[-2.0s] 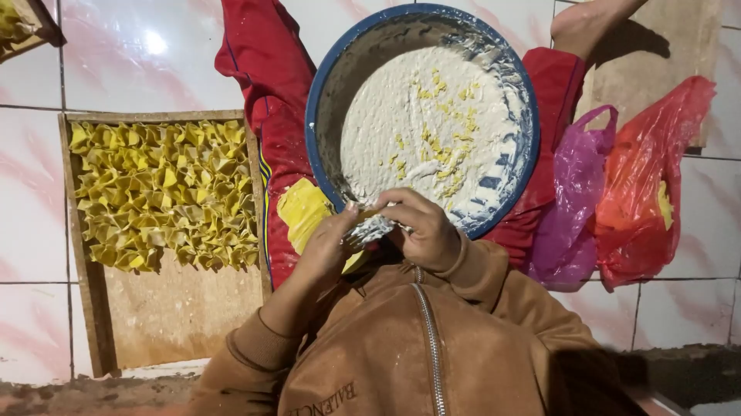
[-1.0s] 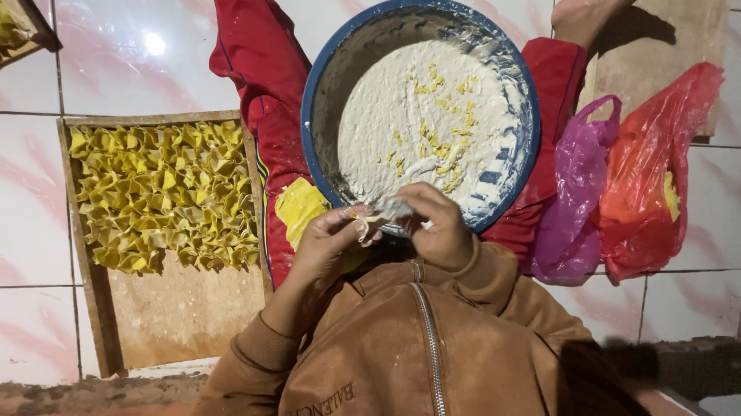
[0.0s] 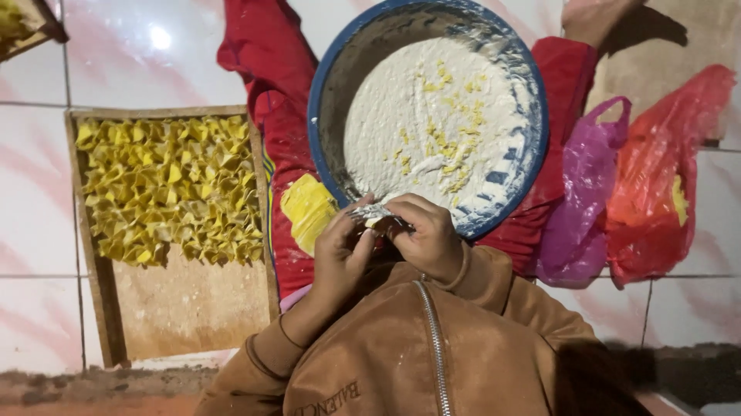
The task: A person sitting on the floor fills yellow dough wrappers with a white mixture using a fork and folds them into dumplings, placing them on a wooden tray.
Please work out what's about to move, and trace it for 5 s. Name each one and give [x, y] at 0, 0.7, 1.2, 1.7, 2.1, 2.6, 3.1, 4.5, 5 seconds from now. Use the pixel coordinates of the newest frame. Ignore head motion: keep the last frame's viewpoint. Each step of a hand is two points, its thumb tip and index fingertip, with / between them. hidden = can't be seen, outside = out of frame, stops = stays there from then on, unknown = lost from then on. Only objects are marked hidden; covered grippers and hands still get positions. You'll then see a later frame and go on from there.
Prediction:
metal fork: [377, 213] [423, 201] [432, 206] [421, 209] [418, 218] [392, 212] [372, 215] [371, 240] [408, 201]
yellow dumpling wrapper: [374, 223] [173, 255] hidden hidden hidden hidden hidden hidden hidden
yellow dumpling wrapper: hidden hidden hidden [329, 230] [324, 234] [332, 213] [336, 206] [367, 225] [375, 230]
left hand: [376, 229]/[377, 215] [170, 261]/[161, 266] [271, 245]/[273, 252] [330, 256]/[334, 246] [320, 249]/[321, 242] [322, 213]/[309, 198] [310, 205]/[324, 192] [367, 222]/[368, 209] [364, 223]/[369, 216]
right hand: [383, 216]/[382, 210] [415, 209]/[413, 206] [448, 207]/[444, 205] [438, 214]/[439, 220] [427, 216]/[426, 222] [409, 217]/[398, 215] [397, 219]/[391, 216] [385, 221]/[374, 223] [399, 216]/[397, 222]

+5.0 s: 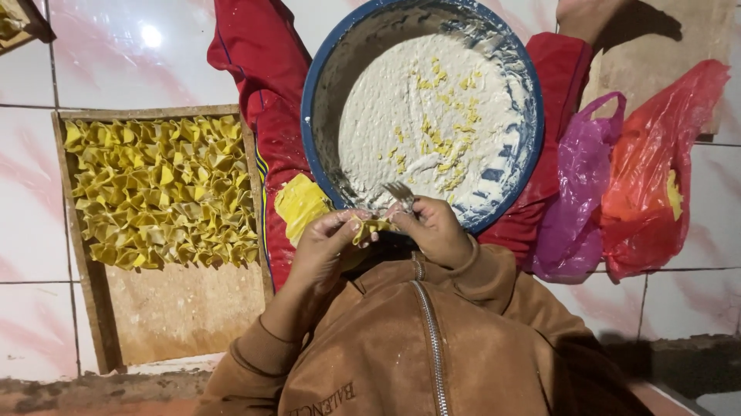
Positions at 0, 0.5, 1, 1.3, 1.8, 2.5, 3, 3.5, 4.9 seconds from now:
metal fork: [403, 198] [389, 216] [371, 218] [415, 198] [415, 196] [418, 195] [425, 206] [432, 212] [399, 203]
yellow dumpling wrapper: [370, 228] [375, 222] [344, 227] [179, 277] [158, 272] [160, 266] hidden hidden hidden
yellow dumpling wrapper: hidden hidden hidden hidden hidden hidden hidden [327, 235] [358, 194]
left hand: [359, 221]/[364, 213] [366, 228]/[368, 207] [347, 230]/[340, 218] [197, 258]/[184, 258] [168, 270]/[164, 275] [166, 262]/[163, 266] [267, 251]/[275, 253] [324, 258]/[325, 248] [335, 191]/[352, 181]
right hand: [394, 213]/[392, 220] [374, 226]/[381, 207] [367, 228]/[368, 214] [406, 208]/[401, 202] [407, 211]/[405, 208] [407, 207]/[406, 204] [442, 212]/[437, 206] [454, 216]/[454, 223] [433, 213]/[422, 206]

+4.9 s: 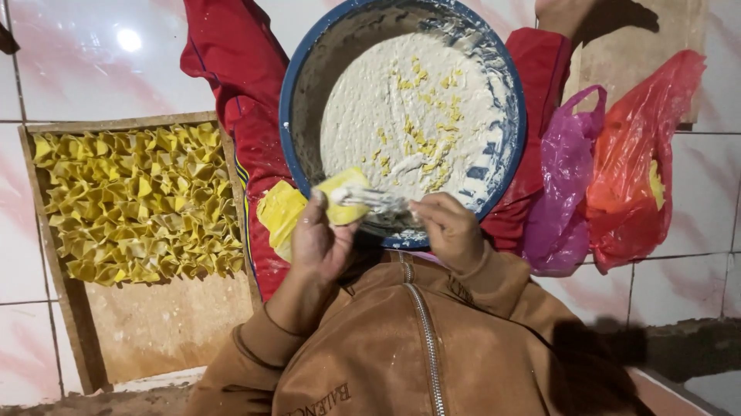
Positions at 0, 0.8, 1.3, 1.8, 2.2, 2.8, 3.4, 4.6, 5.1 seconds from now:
metal fork: [386, 202] [424, 227] [424, 231] [409, 229] [361, 199] [395, 188] [376, 200] [400, 175] [389, 186]
yellow dumpling wrapper: [344, 195] [294, 201] [288, 202] [290, 204] [330, 197] [332, 182] [359, 197] [365, 203] [368, 203]
left hand: [320, 193]/[337, 182] [268, 204]/[280, 213] [261, 213]/[275, 205] [264, 212]/[276, 205] [307, 196]/[323, 187] [305, 179]/[317, 170] [348, 188]/[355, 210] [355, 200]/[361, 189] [361, 210]/[357, 192]
right hand: [420, 211]/[409, 205] [435, 226]/[430, 230] [435, 232]/[430, 236] [422, 230]/[418, 234] [391, 215]/[375, 203] [402, 205]/[397, 194] [359, 204]/[358, 181] [390, 187]/[379, 189] [365, 220]/[374, 188]

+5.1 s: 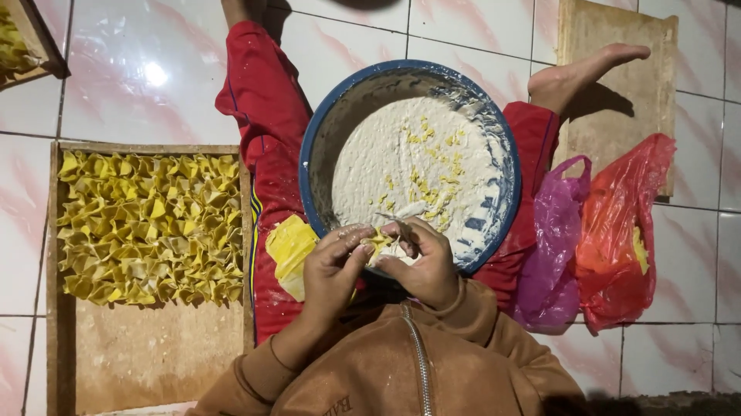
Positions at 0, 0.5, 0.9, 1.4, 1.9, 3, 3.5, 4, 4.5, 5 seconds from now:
metal fork: [399, 228] [376, 241] [407, 230] [406, 233] [408, 233] [405, 248] [386, 249] [357, 247] stops
yellow dumpling wrapper: [379, 242] [368, 249] [214, 278] [218, 315] [229, 309] hidden hidden hidden hidden hidden
yellow dumpling wrapper: hidden hidden hidden hidden hidden [315, 271] [315, 270] [341, 258] [278, 262] [340, 240]
left hand: [371, 247]/[369, 231] [369, 257]/[367, 231] [217, 285]/[209, 283] [221, 323]/[216, 325] [238, 316]/[232, 318] [314, 295]/[319, 284] [293, 277]/[297, 277] [333, 269]/[331, 268] [267, 256]/[262, 254] [317, 236]/[330, 231]
right hand: [375, 257]/[385, 228] [373, 244]/[375, 240] [400, 245]/[395, 238] [396, 249]/[394, 245] [397, 251]/[397, 247] [422, 255]/[414, 255] [400, 250]/[394, 242] [348, 277]/[359, 249] [359, 264]/[368, 245] [380, 252]/[374, 246]

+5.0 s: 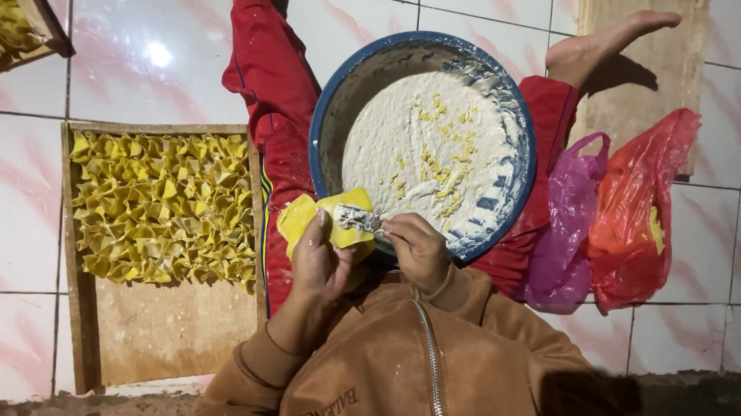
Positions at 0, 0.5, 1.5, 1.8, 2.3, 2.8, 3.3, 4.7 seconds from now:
metal fork: [368, 222] [390, 227] [380, 237] [369, 247] [415, 210] [386, 225] [419, 217] [413, 230]
yellow dumpling wrapper: [346, 217] [326, 209] [363, 233] [367, 230] [382, 239] [378, 233] [207, 273] hidden
left hand: [323, 214]/[336, 209] [303, 209]/[313, 204] [359, 230]/[370, 216] [367, 234]/[370, 215] [370, 230]/[371, 222] [377, 241]/[379, 230] [215, 275]/[206, 275] [365, 259]/[362, 256]
right hand: [387, 229]/[381, 223] [409, 228]/[400, 222] [377, 238]/[378, 227] [384, 230]/[375, 230] [404, 224]/[402, 233] [383, 229]/[388, 224] [413, 229]/[411, 221] [430, 235]/[431, 238]

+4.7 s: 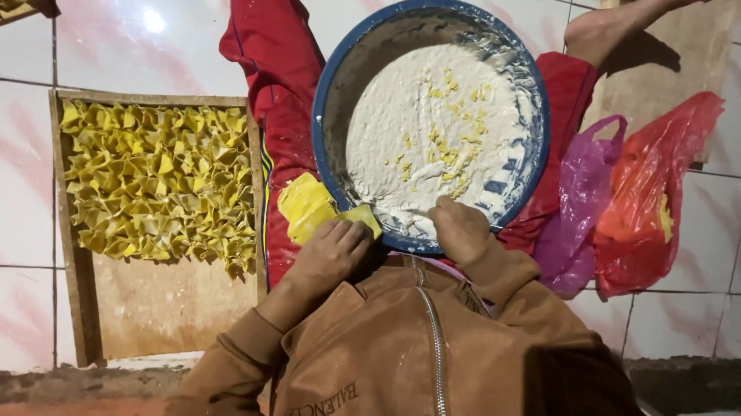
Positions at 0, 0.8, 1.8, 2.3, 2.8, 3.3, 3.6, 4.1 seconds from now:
metal fork: [418, 213] [413, 223] [402, 219] [400, 230] [405, 226] [424, 216] [431, 210] [408, 215]
yellow dumpling wrapper: [360, 221] [344, 210] [385, 212] [378, 222] [379, 229] [388, 228] stops
left hand: [368, 242]/[366, 238] [335, 210]/[331, 212] [366, 185]/[379, 215] [362, 202]/[375, 218] [375, 221]/[380, 217] [382, 222]/[384, 215] [386, 223]/[383, 214] [388, 230]/[389, 213]
right hand: [435, 218]/[435, 221] [427, 227]/[421, 223] [406, 218]/[408, 213] [392, 239]/[394, 214] [397, 228]/[394, 220] [413, 222]/[412, 220] [413, 212]/[413, 215] [395, 212]/[400, 215]

